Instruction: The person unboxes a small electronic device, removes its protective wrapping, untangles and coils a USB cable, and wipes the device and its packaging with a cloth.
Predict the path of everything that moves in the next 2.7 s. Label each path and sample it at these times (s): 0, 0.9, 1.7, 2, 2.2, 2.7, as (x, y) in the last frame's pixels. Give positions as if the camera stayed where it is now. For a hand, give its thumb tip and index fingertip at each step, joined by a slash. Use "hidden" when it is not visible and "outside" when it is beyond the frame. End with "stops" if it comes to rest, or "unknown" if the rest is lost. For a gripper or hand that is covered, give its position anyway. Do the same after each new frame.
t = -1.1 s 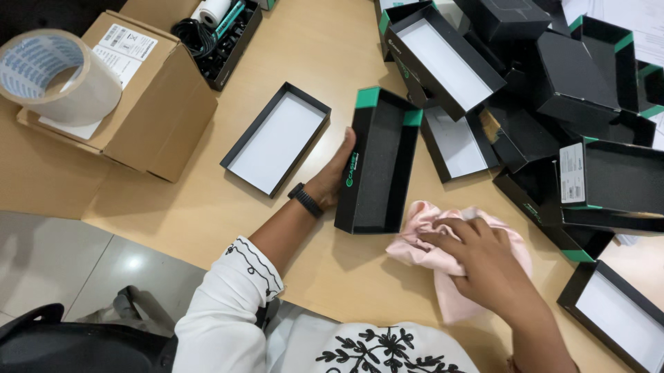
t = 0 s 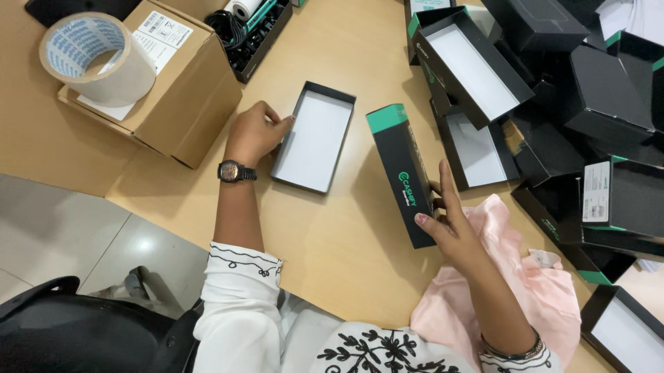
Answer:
black and green printed box lid: (403, 174) (349, 147) (345, 144) (329, 146) (337, 130) outside
left hand: (290, 119)/(273, 123) (307, 153)/(297, 137) (307, 110)/(305, 113) (302, 89)/(307, 94) (304, 74)/(309, 80) (262, 4)/outside
right hand: (420, 221)/(447, 167) (351, 195)/(369, 140) (357, 211)/(368, 143) (372, 174)/(368, 145) (363, 167)/(371, 129) outside

